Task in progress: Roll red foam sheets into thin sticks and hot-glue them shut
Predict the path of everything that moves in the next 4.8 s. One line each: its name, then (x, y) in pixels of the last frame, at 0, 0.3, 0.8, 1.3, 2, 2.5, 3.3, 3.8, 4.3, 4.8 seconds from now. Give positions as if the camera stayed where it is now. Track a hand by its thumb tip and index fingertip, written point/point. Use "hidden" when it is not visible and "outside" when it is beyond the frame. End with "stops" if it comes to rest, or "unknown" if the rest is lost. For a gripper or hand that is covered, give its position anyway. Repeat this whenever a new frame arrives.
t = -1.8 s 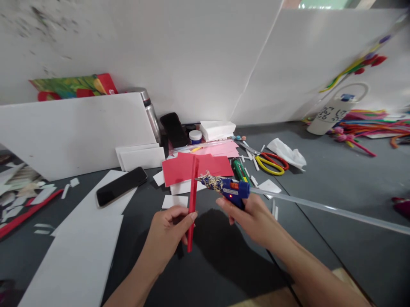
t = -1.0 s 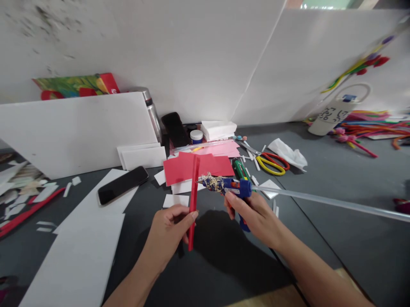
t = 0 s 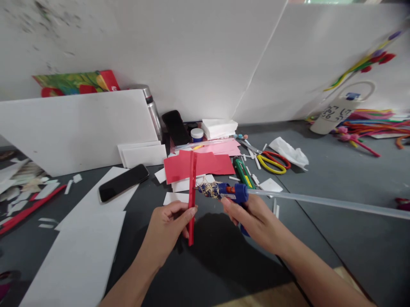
rolled red foam stick: (192, 198) (191, 197) (190, 195) (191, 196) (188, 194) (185, 191) (185, 190) (184, 189) (181, 185) (184, 187)
blue hot glue gun: (233, 193) (230, 195) (229, 197) (232, 193) (229, 197) (227, 200) (224, 202) stops
left hand: (196, 208)/(197, 212) (195, 207)/(195, 212) (195, 208)/(196, 212) (196, 209)/(197, 213) (194, 206)/(194, 211) (192, 205)/(192, 209) (193, 206)/(193, 207) (191, 206)/(193, 205) (187, 202)/(189, 198) (191, 206)/(193, 202)
right hand: (223, 199)/(233, 218) (221, 203)/(233, 220) (220, 205)/(231, 221) (221, 201)/(233, 219) (220, 205)/(230, 220) (218, 208)/(219, 218) (216, 209)/(216, 217) (215, 211)/(220, 222) (214, 214)/(218, 225) (214, 210)/(215, 217)

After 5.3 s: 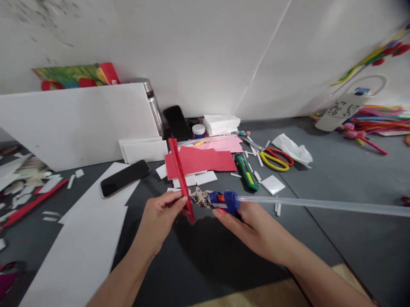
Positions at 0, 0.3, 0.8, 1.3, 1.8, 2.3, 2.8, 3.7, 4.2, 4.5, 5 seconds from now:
rolled red foam stick: (183, 181) (178, 178) (181, 180) (174, 177) (179, 180) (175, 177) (174, 175) (169, 172) (172, 174) (169, 172) (168, 173)
blue hot glue gun: (224, 201) (222, 203) (223, 202) (221, 206) (223, 202) (222, 205) (221, 204) (221, 205) (222, 204) (221, 205) (232, 193)
left hand: (189, 198)/(191, 194) (186, 195)/(187, 191) (188, 197)/(189, 192) (184, 193)/(182, 188) (186, 196)/(187, 192) (184, 193)/(183, 188) (182, 193)/(181, 187) (180, 191)/(179, 185) (181, 192)/(181, 186) (180, 191)/(179, 185) (178, 190)/(177, 185)
right hand: (215, 210)/(220, 222) (215, 213)/(223, 228) (216, 210)/(225, 223) (214, 214)/(223, 227) (213, 211)/(222, 228) (214, 214)/(222, 228) (213, 214)/(216, 221) (213, 215)/(228, 229) (214, 214)/(222, 226) (214, 215)/(223, 228) (222, 200)/(235, 222)

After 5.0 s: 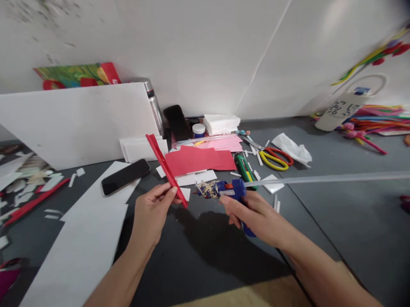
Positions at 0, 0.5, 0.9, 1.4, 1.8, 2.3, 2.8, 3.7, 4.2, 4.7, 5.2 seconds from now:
rolled red foam stick: (168, 171) (172, 173) (174, 175) (185, 182) (199, 198) (209, 207) (210, 209) (213, 211) (217, 213) (216, 215) (215, 220)
blue hot glue gun: (231, 191) (231, 189) (294, 189) (295, 201) stops
left hand: (178, 188)/(177, 184) (181, 190)/(180, 185) (183, 193)/(182, 189) (190, 198)/(192, 194) (205, 211)/(210, 207) (212, 218)/(218, 216) (215, 225)/(215, 226) (220, 226)/(211, 229) (224, 230)/(214, 232) (222, 232)/(217, 219) (220, 237)/(222, 220)
right hand: (222, 198)/(234, 219) (221, 194)/(223, 216) (279, 196)/(277, 192) (300, 212)/(300, 218) (218, 184)/(211, 185) (213, 195)/(202, 195) (213, 198)/(201, 199) (215, 191)/(212, 189) (222, 183)/(220, 178) stops

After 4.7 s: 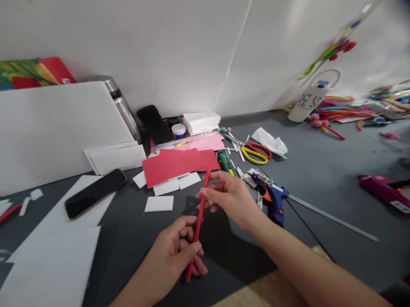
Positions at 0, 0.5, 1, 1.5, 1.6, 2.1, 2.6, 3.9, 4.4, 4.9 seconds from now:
rolled red foam stick: (199, 223) (198, 230) (191, 228) (190, 228) (189, 227) (186, 227) (187, 225) (184, 229) (185, 222) (187, 224)
left hand: (206, 241)/(202, 226) (204, 248)/(206, 227) (197, 225)/(206, 219) (195, 223)/(204, 216) (190, 220)/(205, 219) (187, 218)/(197, 223) (190, 226)/(196, 216) (191, 230)/(197, 218) (187, 228)/(197, 220) (190, 229)/(198, 216)
right hand: (201, 189)/(203, 182) (201, 191)/(203, 184) (197, 193)/(199, 186) (197, 192)/(199, 184) (198, 192)/(199, 183) (195, 198)/(193, 184) (196, 197)/(197, 187) (198, 189)/(195, 197) (189, 216)/(189, 205) (198, 192)/(197, 199)

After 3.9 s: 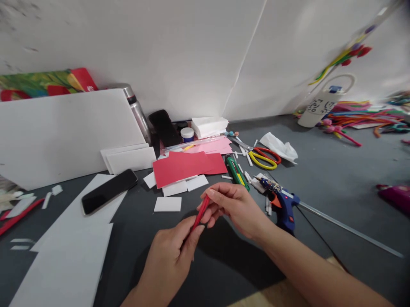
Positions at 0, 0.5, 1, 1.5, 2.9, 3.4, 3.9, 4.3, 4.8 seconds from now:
rolled red foam stick: (193, 229) (194, 222) (196, 225) (198, 234) (208, 213) (223, 169) (199, 202) (203, 209) (203, 216)
left hand: (200, 231)/(205, 220) (196, 229)/(205, 222) (199, 230)/(206, 218) (198, 218)/(208, 229) (187, 218)/(183, 230) outside (199, 207)/(204, 213) (203, 215)/(207, 227) unknown
right hand: (208, 191)/(205, 199) (199, 217)/(198, 206) (208, 194)/(206, 201) (216, 180)/(216, 185) (238, 164)/(237, 164) (256, 146)/(263, 141) (213, 169)/(209, 169) (218, 171)/(212, 173) (217, 172)/(207, 183)

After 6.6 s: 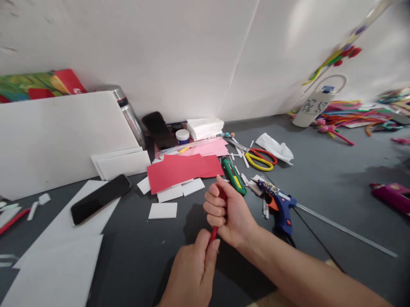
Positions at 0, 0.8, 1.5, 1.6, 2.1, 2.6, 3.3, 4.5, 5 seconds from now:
rolled red foam stick: (213, 235) (213, 239) (211, 234) (206, 227) (195, 225) (193, 228) (192, 227) (186, 258) (189, 258)
left hand: (216, 241)/(215, 257) (209, 233)/(214, 259) (209, 239)/(213, 254) (203, 234)/(207, 252) (197, 231)/(199, 239) (198, 230)/(204, 229) (198, 228)/(197, 233) (193, 222)/(194, 238) (195, 222)/(195, 231)
right hand: (218, 174)/(220, 194) (214, 180)/(218, 200) (219, 174)/(213, 200) (218, 173)/(201, 195) (200, 196)/(192, 197) (201, 198)/(191, 195) (199, 198)/(194, 193) (194, 205)/(192, 204) (196, 199)/(193, 207)

